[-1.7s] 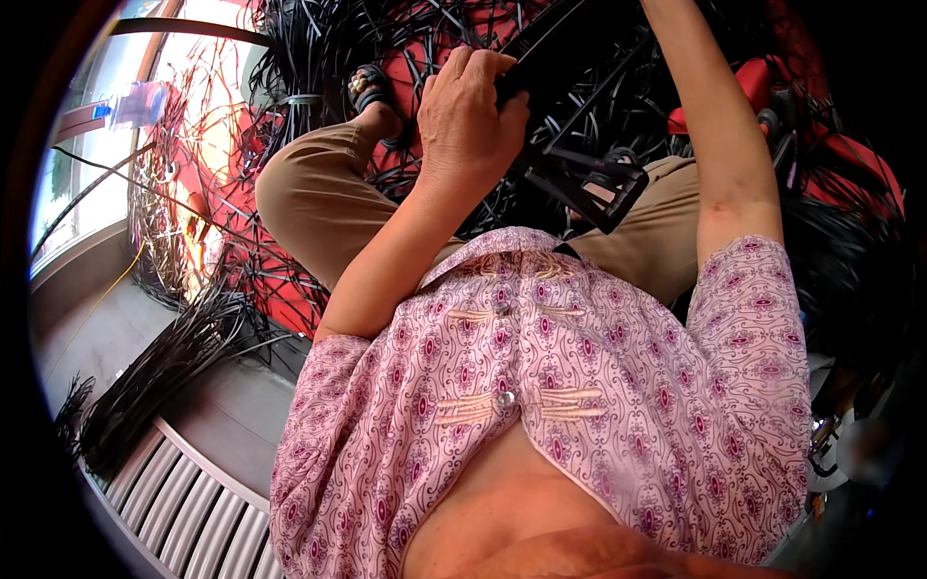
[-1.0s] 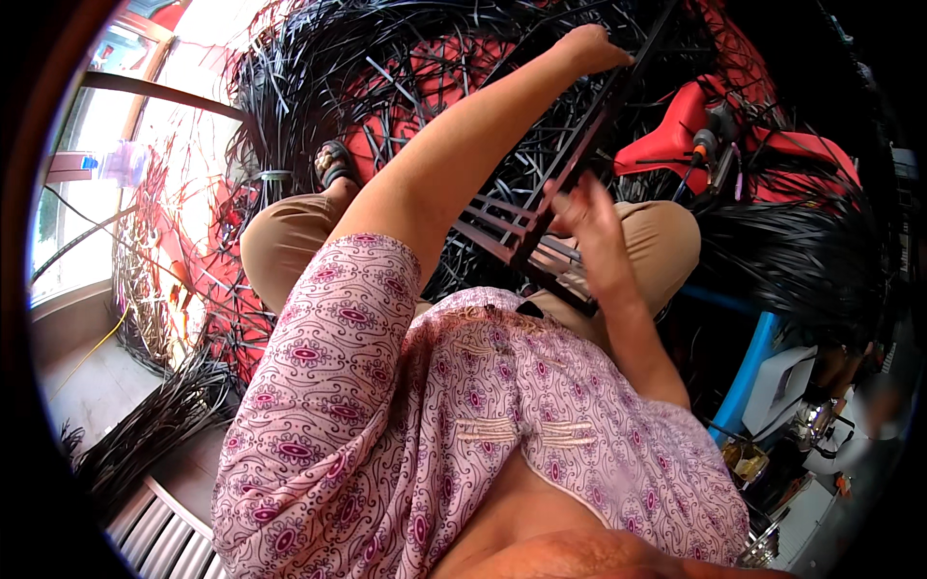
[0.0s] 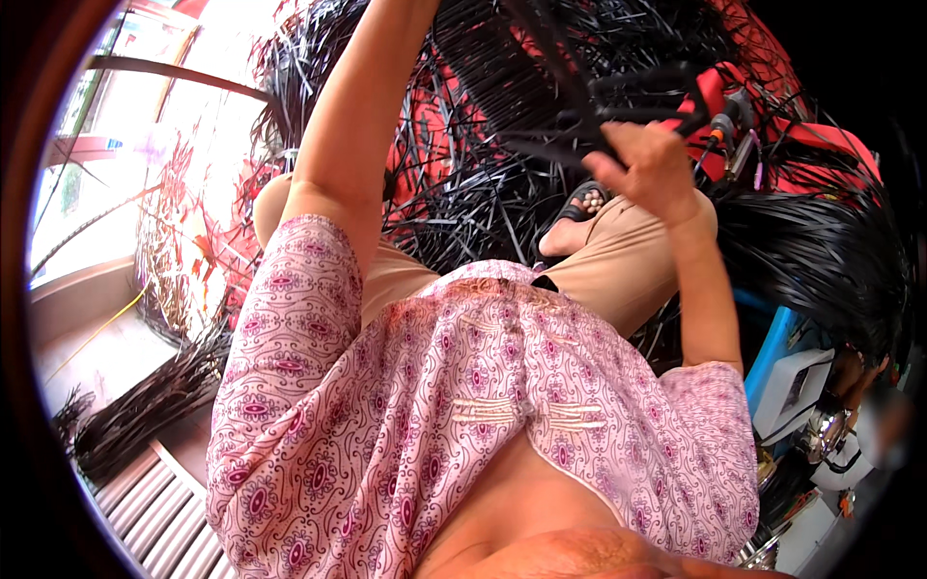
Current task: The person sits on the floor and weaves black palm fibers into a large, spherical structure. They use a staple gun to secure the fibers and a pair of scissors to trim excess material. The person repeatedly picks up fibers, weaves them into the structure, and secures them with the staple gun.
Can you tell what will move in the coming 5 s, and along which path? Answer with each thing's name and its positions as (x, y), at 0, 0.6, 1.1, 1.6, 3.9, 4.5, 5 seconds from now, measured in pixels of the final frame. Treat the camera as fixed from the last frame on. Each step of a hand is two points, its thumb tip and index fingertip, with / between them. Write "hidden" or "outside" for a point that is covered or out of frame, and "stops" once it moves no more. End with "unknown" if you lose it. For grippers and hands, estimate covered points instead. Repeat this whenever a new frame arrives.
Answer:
black metal frame with woven panel: (543, 72) (449, 80) (469, 90) (445, 76) (540, 65) stops
long black weaving strip: hidden hidden hidden hidden (287, 194) (159, 147) (532, 126)
left hand: outside (414, 2)/(413, 6) outside (295, 129)/(299, 137) (55, 322)/(60, 312) (142, 198)/(165, 189) (235, 74)/(237, 71)
right hand: (589, 161)/(607, 133) (641, 51)/(636, 30) (616, 78)/(627, 57) (623, 33)/(648, 36) (478, 254)/(467, 256) (639, 79)/(619, 66) (644, 164)/(623, 149)

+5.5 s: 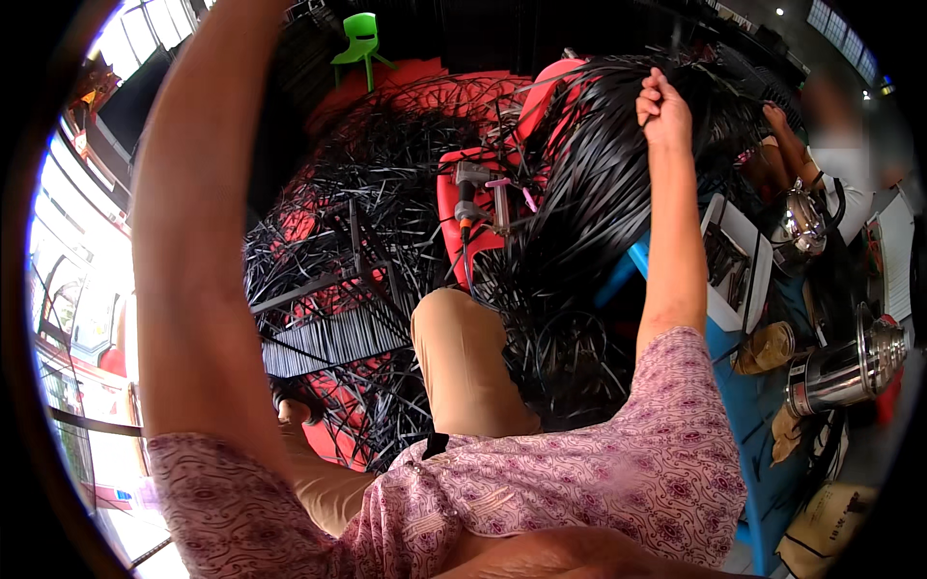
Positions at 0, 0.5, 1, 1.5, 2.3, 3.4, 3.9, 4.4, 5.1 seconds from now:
long black weaving strip: hidden hidden hidden (331, 470) (305, 507) hidden hidden hidden (283, 348)
right hand: (646, 69)/(642, 71) (667, 108)/(663, 110) (697, 124)/(706, 112) (564, 212)/(582, 178) (595, 181)/(608, 163) (337, 295)/(331, 277) unknown

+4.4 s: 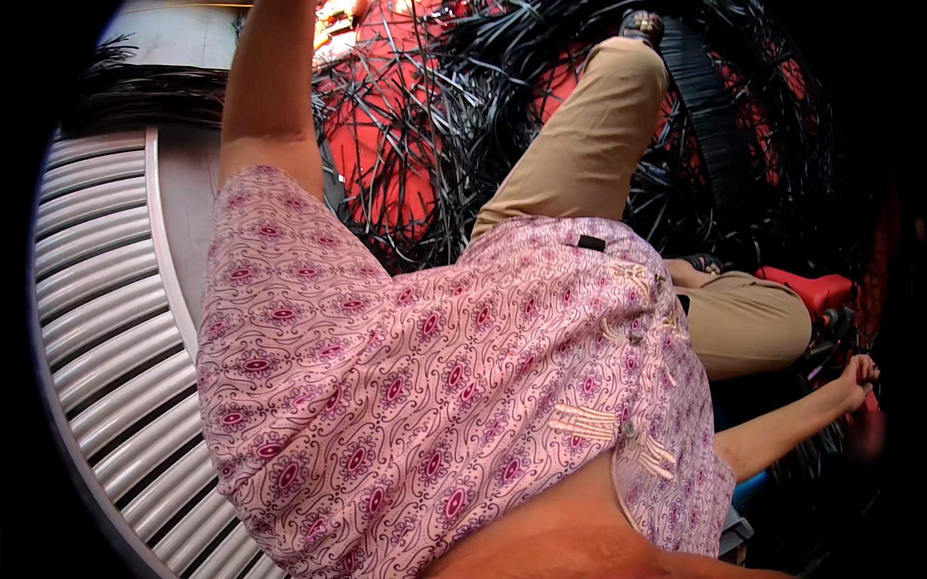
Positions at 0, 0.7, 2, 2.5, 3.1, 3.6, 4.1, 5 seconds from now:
black metal frame with woven panel: (724, 116) (724, 116) (724, 116) (724, 116) (746, 143) (746, 133) (748, 131) (747, 122)
long black weaving strip: hidden (626, 9) (793, 233) (829, 225) (841, 225) (842, 229) (842, 231) (841, 217)
left hand: outside outside (802, 232)/(794, 245) (827, 219)/(827, 219) (837, 223)/(835, 222) (838, 228)/(834, 232) (837, 230)/(832, 234) (836, 214)/(835, 213)
right hand: (876, 382)/(874, 381) (870, 403)/(871, 402) (715, 216)/(702, 210) (857, 268)/(868, 263) (844, 241)/(864, 235) stops

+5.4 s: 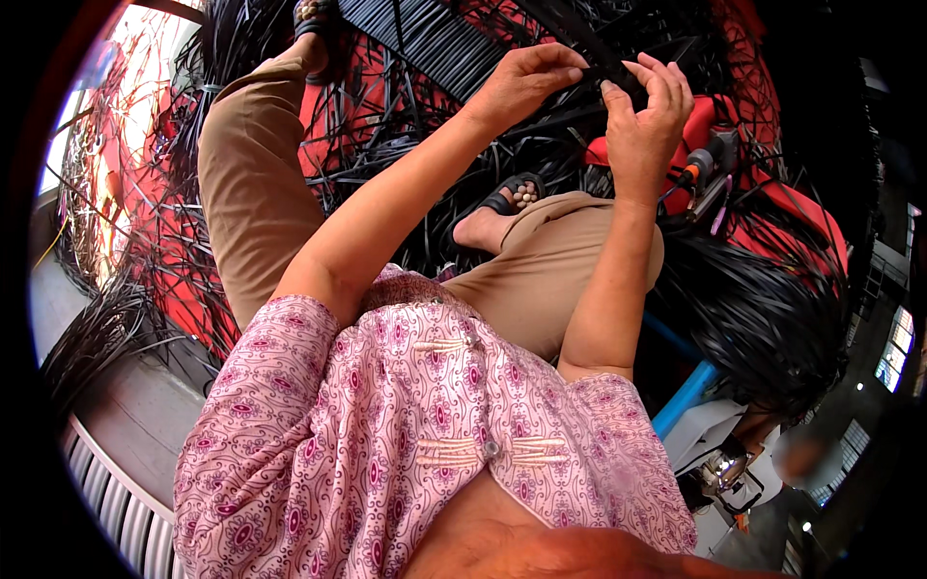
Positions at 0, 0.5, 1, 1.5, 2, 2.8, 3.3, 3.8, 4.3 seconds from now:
left hand: (579, 75)/(586, 69) (585, 75)/(595, 73) (589, 72)/(596, 76) (585, 72)/(596, 75) (557, 66)/(560, 61) (582, 81)/(587, 77) (590, 81)/(593, 79) (579, 70)/(580, 65) (590, 69)/(592, 62)

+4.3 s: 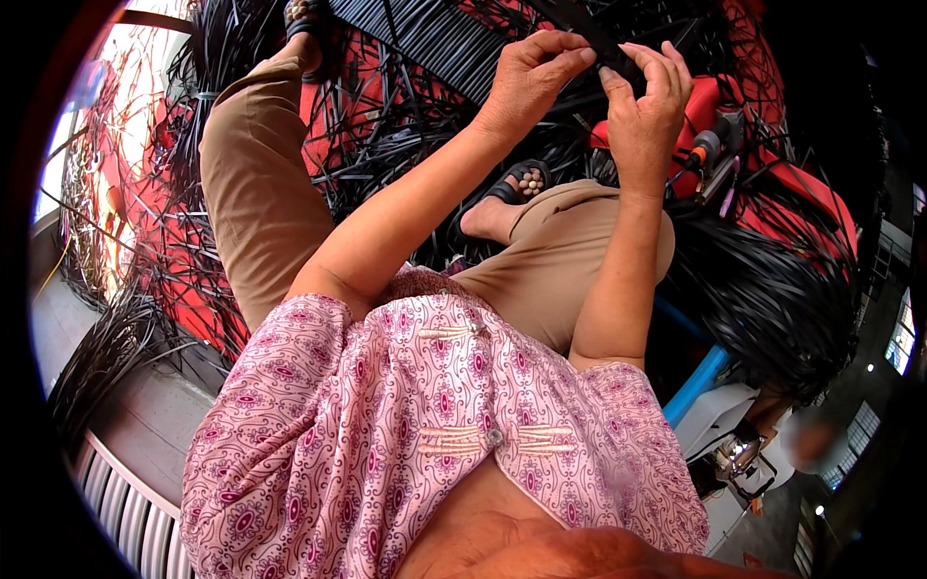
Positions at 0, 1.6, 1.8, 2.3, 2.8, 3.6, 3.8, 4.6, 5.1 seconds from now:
long black weaving strip: (598, 56) (598, 55) (596, 55) (579, 33) (587, 41) (594, 36) stops
gray and red pneumatic staple gun: (721, 139) (721, 139) (721, 139) (721, 139) (722, 132) (856, 174) (818, 168) (570, 133) (569, 131)

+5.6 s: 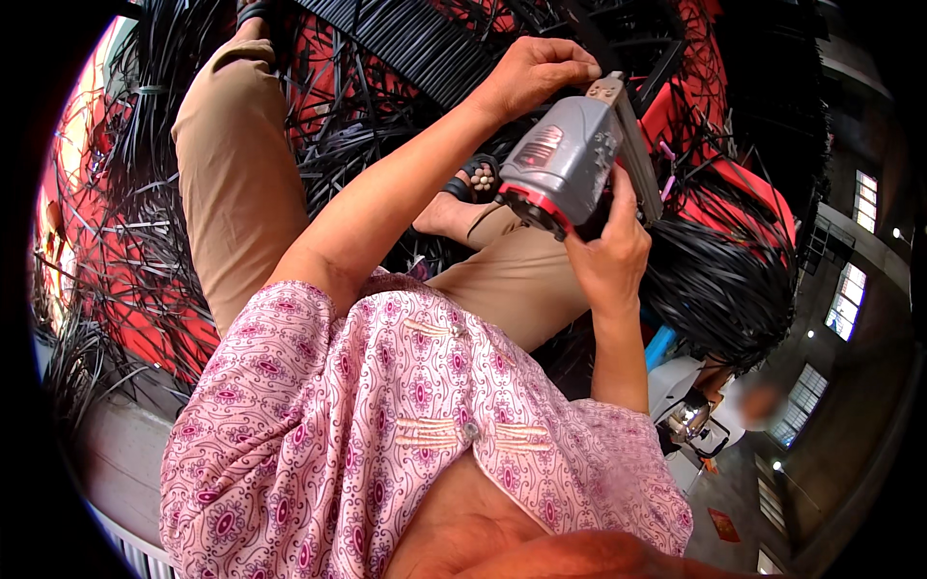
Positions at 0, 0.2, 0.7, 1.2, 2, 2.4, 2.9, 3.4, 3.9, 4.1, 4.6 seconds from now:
black metal frame with woven panel: (463, 36) (463, 36) (463, 36) (463, 36) (463, 36) outside (470, 46) (457, 62) (341, 86) (336, 99) (335, 107)
long black weaving strip: (591, 51) (592, 53) (584, 52) (579, 50) outside outside (617, 6) outside outside outside outside
gray and red pneumatic staple gun: (575, 159) (708, 181) (670, 129) (673, 150) stops
left hand: (592, 68)/(597, 72) (591, 68)/(596, 74) (584, 76)/(582, 71) (583, 69)/(585, 66) (573, 95)/(571, 79) (569, 160)/(551, 170) (419, 95)/(430, 110) (338, 0)/outside (229, 55)/(223, 75) (239, 141)/(207, 105) (284, 151)/(269, 116)
right hand: (569, 212)/(623, 159) (648, 199)/(690, 189) (649, 141)/(662, 150) (702, 58)/(718, 49) outside outside outside (648, 10)/(647, 20) (576, 33)/(558, 31) (576, 39)/(558, 36) (494, 93)/(483, 72)

